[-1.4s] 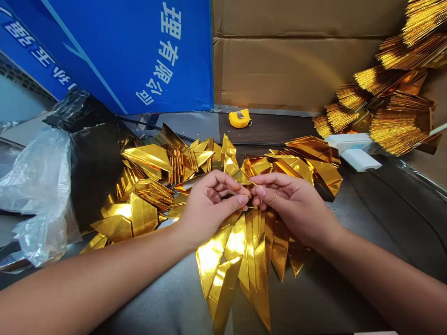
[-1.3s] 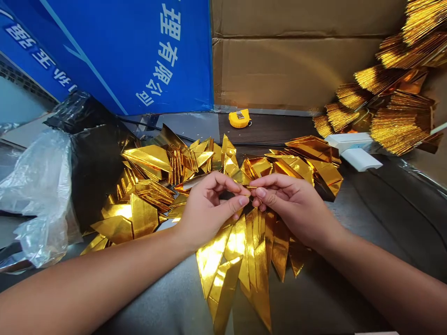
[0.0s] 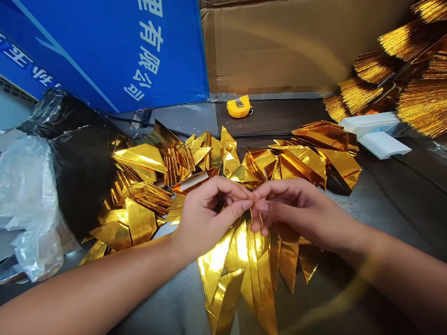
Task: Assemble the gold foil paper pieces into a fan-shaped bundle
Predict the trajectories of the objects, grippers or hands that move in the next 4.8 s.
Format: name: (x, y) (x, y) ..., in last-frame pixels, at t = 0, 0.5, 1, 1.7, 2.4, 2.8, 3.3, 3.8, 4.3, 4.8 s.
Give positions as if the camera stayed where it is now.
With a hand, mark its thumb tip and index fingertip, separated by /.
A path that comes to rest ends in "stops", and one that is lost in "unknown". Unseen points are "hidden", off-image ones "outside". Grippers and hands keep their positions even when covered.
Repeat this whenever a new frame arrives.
thin yellow rubber band: (255, 212) (259, 218) (259, 218) (254, 216) (259, 211) (261, 213) (262, 212) (254, 207) (252, 204) (246, 205)
left hand: (252, 202)/(247, 202) (253, 206)/(246, 208) (249, 202)/(250, 203) (249, 201)/(245, 208) (256, 205)/(252, 210) (257, 212)/(256, 213) (260, 214)/(256, 215) (260, 209)/(249, 191) (258, 208)/(250, 187) (252, 195)/(253, 193)
right hand: (252, 210)/(251, 214) (247, 225)/(257, 220) (249, 201)/(253, 212) (248, 199)/(253, 207) (251, 198)/(257, 205) (248, 205)/(252, 208) (249, 213)/(256, 205) (253, 214)/(259, 209) (258, 206)/(257, 214) (259, 210)/(248, 214)

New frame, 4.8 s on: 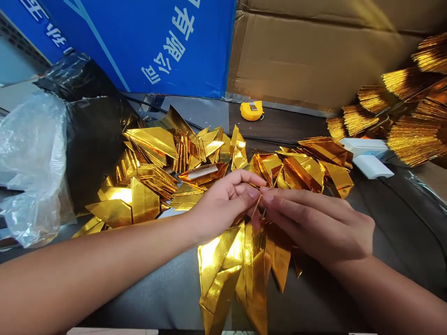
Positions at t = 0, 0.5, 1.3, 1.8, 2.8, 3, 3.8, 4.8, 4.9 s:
left hand: (268, 188)/(265, 188) (273, 198)/(266, 201) (260, 181)/(250, 193) (247, 173)/(244, 188) (239, 170)/(235, 181) (234, 168)/(232, 180) (251, 177)/(245, 191) (258, 181)/(247, 194) (257, 184)/(248, 195)
right hand: (269, 204)/(260, 205) (267, 200)/(261, 201) (264, 191)/(266, 190) (270, 188)/(271, 194) (272, 185)/(269, 195) (278, 187)/(274, 194) (275, 182)/(271, 198) (273, 183)/(271, 196) (264, 186)/(261, 195)

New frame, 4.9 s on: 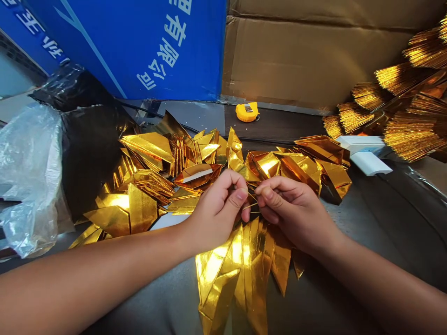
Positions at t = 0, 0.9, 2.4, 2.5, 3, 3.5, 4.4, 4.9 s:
thin yellow rubber band: (252, 198) (253, 201) (257, 202) (256, 202) (254, 205) (257, 206) (245, 203) (247, 205)
left hand: (252, 186)/(244, 197) (268, 196)/(250, 204) (270, 204)/(252, 204) (270, 203)/(252, 203) (270, 200)/(249, 198) (262, 203)/(262, 200) (247, 185)/(242, 192) (247, 193)/(247, 201)
right hand: (259, 189)/(257, 197) (251, 202)/(258, 206) (247, 212)/(252, 214) (247, 211)/(252, 214) (259, 194)/(263, 195) (257, 196)/(261, 192) (247, 201)/(250, 205) (249, 199)/(253, 205)

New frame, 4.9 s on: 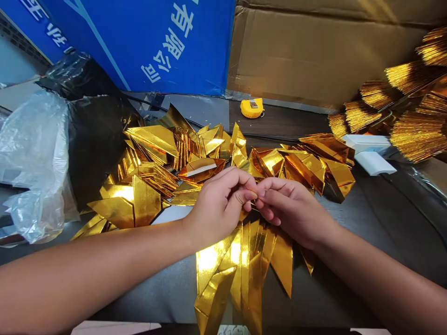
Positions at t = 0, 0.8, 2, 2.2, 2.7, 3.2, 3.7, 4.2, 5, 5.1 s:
thin yellow rubber band: (251, 199) (248, 206) (259, 193) (259, 192) (264, 191) (264, 192) (265, 193) (264, 199) (268, 201) (268, 202)
left hand: (252, 187)/(251, 196) (255, 193)/(254, 198) (272, 191)/(259, 193) (271, 189)/(258, 193) (271, 194)/(256, 198) (266, 201)/(260, 204) (263, 192)/(260, 198) (277, 196)/(263, 195) (276, 204)/(261, 195) (277, 204)/(260, 198)
right hand: (254, 193)/(257, 199) (248, 213)/(251, 215) (259, 189)/(256, 190) (261, 191)/(260, 192) (265, 184)/(262, 188) (265, 188)/(266, 189) (265, 195)/(269, 190) (269, 199)/(272, 195) (272, 202)/(276, 196) (273, 203)/(277, 197)

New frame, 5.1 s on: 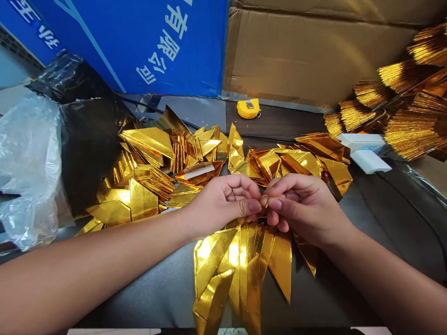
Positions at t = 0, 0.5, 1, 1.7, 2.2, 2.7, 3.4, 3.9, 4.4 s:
thin yellow rubber band: (265, 203) (269, 204) (267, 199) (262, 200) (265, 197) (264, 192) (260, 196) stops
left hand: (273, 205)/(257, 198) (272, 207)/(257, 207) (273, 200)/(257, 198) (270, 198)/(254, 203) (275, 202)/(257, 202) (274, 189)/(261, 197) (269, 193)/(255, 200) (258, 188)/(250, 197) (242, 173)/(236, 183)
right hand: (269, 204)/(274, 198) (269, 207)/(275, 199) (270, 200)/(276, 195) (266, 201)/(271, 195) (266, 201)/(267, 199) (265, 199)/(284, 204) (264, 202)/(270, 187) (269, 190)/(285, 176) (279, 190)/(291, 181)

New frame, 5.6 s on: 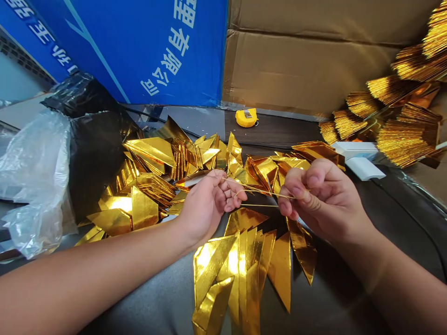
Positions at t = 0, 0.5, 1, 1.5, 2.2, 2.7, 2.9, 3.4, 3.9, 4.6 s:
thin yellow rubber band: (259, 195) (261, 195) (262, 195) (259, 207) (261, 197) (254, 201) (266, 200) (268, 199) (286, 140) hidden
left hand: (226, 175)/(226, 183) (225, 174)/(226, 182) (225, 173)/(225, 183) (239, 181)/(242, 187) (245, 185)/(234, 178) (237, 179)/(225, 171) (236, 177)/(225, 172) (259, 194)/(255, 191) (254, 201)/(252, 185) (250, 207)/(254, 194)
right hand: (292, 190)/(314, 189) (293, 188)/(318, 190) (294, 187)/(318, 187) (276, 197)/(288, 191) (297, 179)/(291, 173) (269, 205)/(277, 216) (298, 206)/(319, 222) (278, 205)/(280, 223) (286, 147)/(287, 158) (248, 136)/(260, 133)

